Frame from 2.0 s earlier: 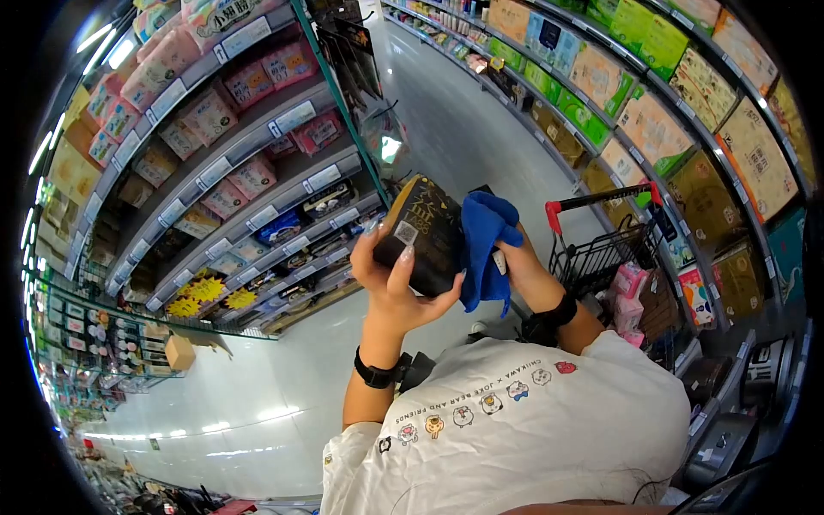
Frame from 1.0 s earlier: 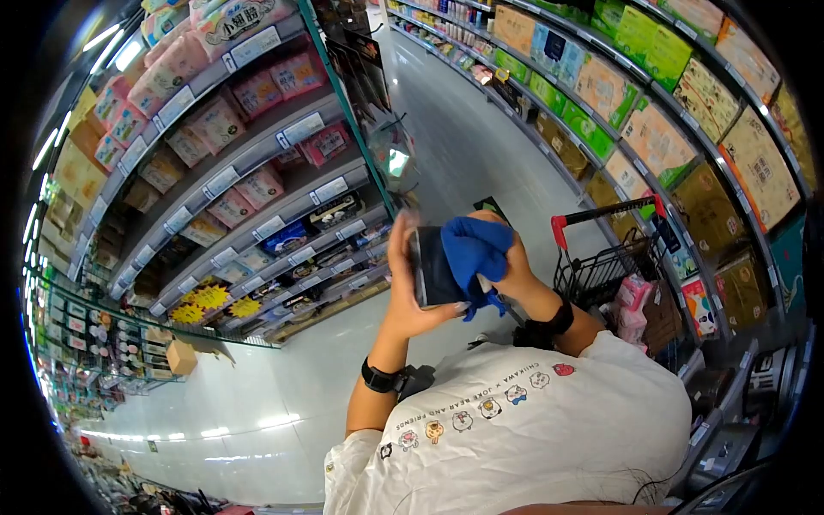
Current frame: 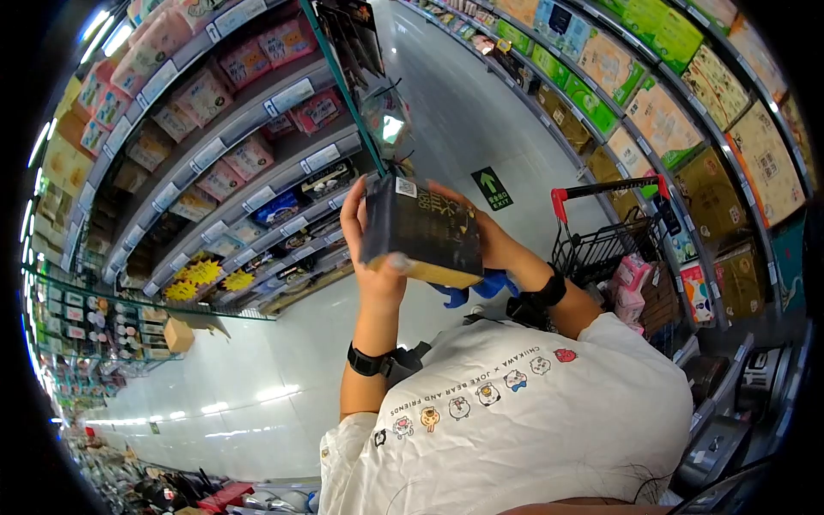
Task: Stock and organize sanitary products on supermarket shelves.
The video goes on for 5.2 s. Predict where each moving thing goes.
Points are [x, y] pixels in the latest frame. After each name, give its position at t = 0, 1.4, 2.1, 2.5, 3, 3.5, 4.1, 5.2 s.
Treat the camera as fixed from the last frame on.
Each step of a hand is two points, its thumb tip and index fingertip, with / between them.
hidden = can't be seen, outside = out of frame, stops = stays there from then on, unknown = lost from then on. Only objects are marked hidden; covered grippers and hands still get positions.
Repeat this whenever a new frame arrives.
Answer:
black and gold sanitary pad pack: [420, 232] [446, 206] [434, 197] [451, 193] [418, 212] [314, 297] [244, 377] [202, 272]
blue cleaning cloth: [474, 286] [486, 256] [474, 257] [485, 261] [475, 272] [385, 337] [306, 405] [233, 278]
left hand: [403, 254]/[363, 182] [396, 229]/[421, 196] [408, 222]/[423, 206] [458, 226]/[422, 185] [446, 254]/[382, 233] [337, 333]/[284, 318] [259, 406]/[226, 395] [190, 297]/[205, 277]
right hand: [439, 261]/[434, 186] [481, 230]/[480, 176] [467, 249]/[467, 175] [484, 231]/[478, 170] [453, 217]/[431, 216] [338, 280]/[329, 299] [261, 361]/[261, 376] [213, 272]/[209, 266]

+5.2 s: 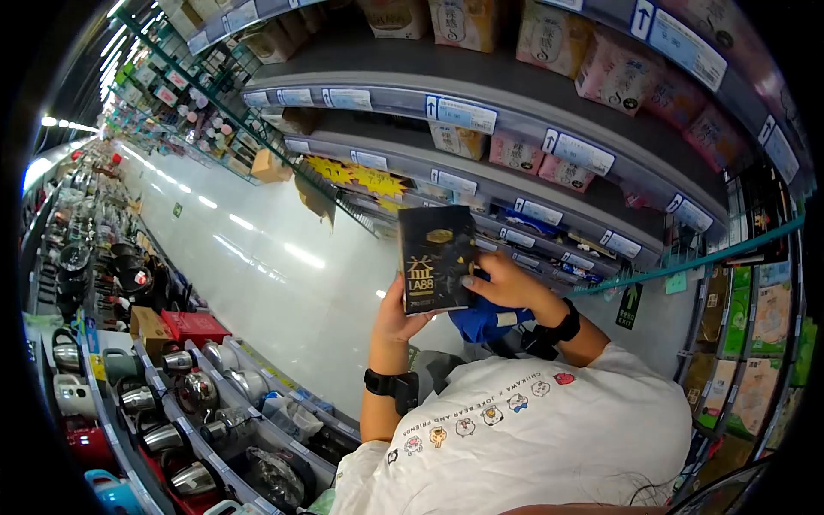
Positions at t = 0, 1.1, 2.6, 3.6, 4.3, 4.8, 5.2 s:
black and gold sanitary pad pack: [436, 257] [315, 200] hidden hidden hidden hidden hidden
blue cleaning cloth: [487, 319] [336, 259] [357, 165] [460, 428] outside outside outside
left hand: [394, 270]/[429, 257] [296, 217]/[290, 192] [322, 134]/[317, 109] [464, 416]/[476, 415] outside outside outside
right hand: [462, 282]/[454, 262] [324, 223]/[333, 220] [364, 134]/[377, 127] [475, 437]/[496, 438] outside outside outside

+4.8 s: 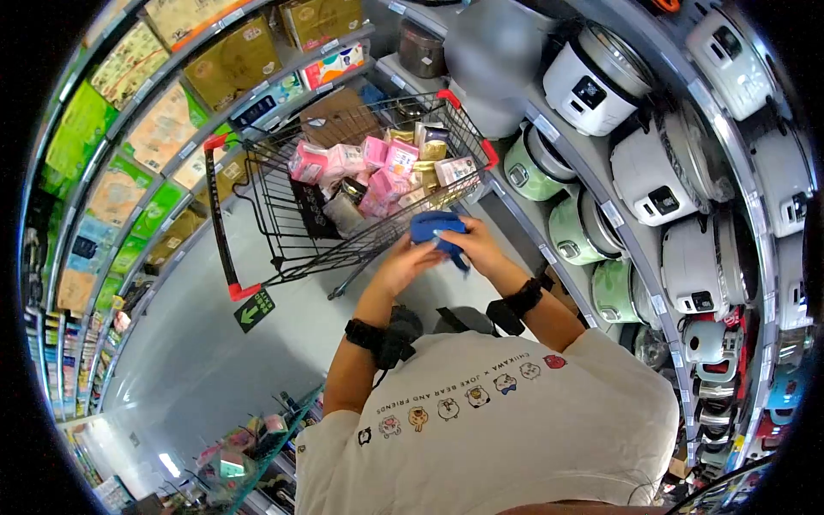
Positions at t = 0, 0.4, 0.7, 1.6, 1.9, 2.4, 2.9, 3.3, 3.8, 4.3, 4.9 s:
blue cleaning cloth: [439, 233] [416, 196] [412, 153] [412, 145] [422, 135] [411, 151] [319, 259] [262, 355] [216, 341] [193, 340] [210, 309]
bright pink pad pack with bear: [400, 158] [400, 158] [400, 158] [400, 158] [383, 126] [354, 138] [298, 310] [276, 399] [237, 385] [260, 367] [246, 376]
left hand: [431, 242]/[433, 231] [409, 201]/[404, 204] [408, 156]/[405, 162] [396, 158]/[394, 162] [402, 128]/[396, 116] [356, 152]/[354, 112] [313, 334]/[245, 331] [287, 410]/[254, 427] [262, 373]/[207, 417] [279, 381]/[217, 405] [271, 405]/[223, 395]
right hand: [443, 232]/[438, 227] [425, 178]/[416, 185] [414, 143]/[410, 148] [417, 150]/[408, 140] [426, 122]/[419, 130] [416, 132]/[387, 144] [310, 231]/[293, 275] [239, 327]/[236, 356] [246, 339]/[186, 321] [214, 341]/[176, 318] [205, 300]/[200, 301]

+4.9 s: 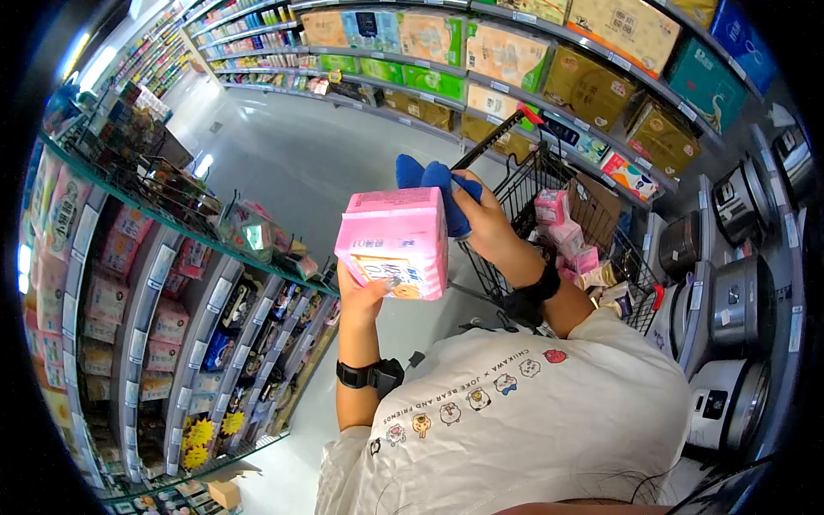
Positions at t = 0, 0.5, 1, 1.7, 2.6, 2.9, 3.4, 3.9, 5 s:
blue cleaning cloth: [444, 191] [453, 199] [456, 195] [444, 200] [446, 284] [465, 267] [472, 259] [434, 307] [274, 443]
bright pink pad pack with bear: [393, 242] [396, 232] [380, 224] [386, 232] [398, 223] [418, 219] [422, 235] [370, 286] [231, 428]
left hand: [393, 279]/[369, 226] [371, 247]/[381, 224] [347, 233]/[389, 211] [354, 233]/[389, 212] [370, 249]/[385, 223] [373, 241]/[394, 214] [383, 238]/[405, 216] [357, 296]/[347, 283] [257, 452]/[231, 435]
right hand: [453, 185]/[445, 178] [444, 205]/[442, 188] [461, 206]/[468, 174] [457, 211]/[444, 202] [422, 271]/[442, 205] [441, 251]/[447, 191] [453, 247]/[445, 203] [413, 289]/[390, 243] [271, 437]/[213, 388]

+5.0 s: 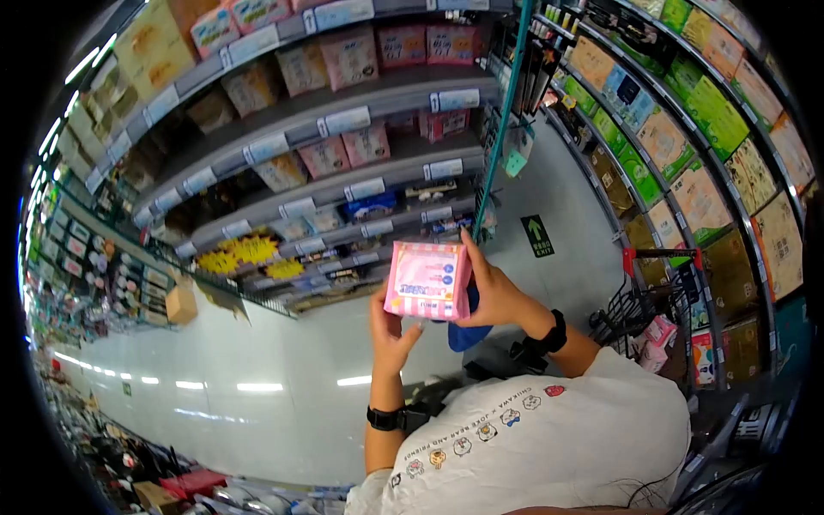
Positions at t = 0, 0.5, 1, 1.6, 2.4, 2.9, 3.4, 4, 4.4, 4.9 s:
blue cleaning cloth: [467, 328] [516, 200] [494, 154] [438, 111] [438, 121] [440, 125] [449, 111] [462, 177] [473, 226] [524, 296]
bright pink pad pack with bear: [427, 279] [453, 154] [443, 97] [419, 60] [408, 53] stops
left hand: [423, 323]/[393, 285] [443, 188]/[417, 159] [444, 124]/[417, 100] [406, 75]/[390, 55] [405, 82]/[398, 63] [414, 80]/[402, 63] [443, 117]/[439, 91] [467, 195]/[469, 169] [462, 235]/[469, 218] [512, 302]/[529, 291]
right hand: [454, 320]/[466, 232] [504, 135]/[469, 149] [485, 112]/[474, 88] [443, 75]/[450, 65] [432, 86]/[431, 63] [434, 91]/[434, 68] [461, 97]/[455, 77] [467, 160]/[465, 147] [516, 251]/[522, 240] [519, 302]/[546, 283]

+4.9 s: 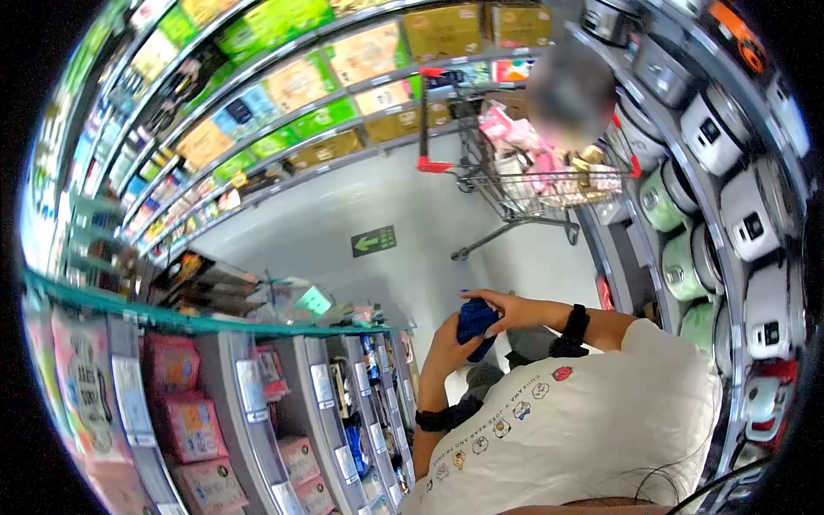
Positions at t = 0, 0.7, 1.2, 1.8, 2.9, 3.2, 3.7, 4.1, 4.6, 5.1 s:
blue cleaning cloth: [476, 324] [614, 223] [593, 160] [537, 123] [513, 129] [534, 111] [554, 111] [558, 81] [523, 109] [478, 112]
pale pink sanitary pad pack: [520, 135] [520, 135] [520, 135] [520, 135] [525, 133] [528, 117] [532, 119] [502, 112] [489, 171] [469, 188]
left hand: [481, 337]/[468, 312] [611, 228]/[606, 204] [593, 165]/[590, 143] [534, 118]/[528, 118] [499, 142]/[503, 151] [503, 132]/[512, 139] [525, 100]/[538, 100] [498, 90]/[506, 86] [510, 150]/[482, 144] [510, 173]/[440, 167]
right hand: [486, 335]/[464, 297] [616, 235]/[614, 213] [595, 171]/[594, 148] [543, 130]/[534, 114] [519, 121]/[520, 128] [538, 109]/[534, 112] [557, 105]/[551, 107] [563, 79]/[550, 76] [532, 114]/[516, 96] [495, 120]/[474, 94]

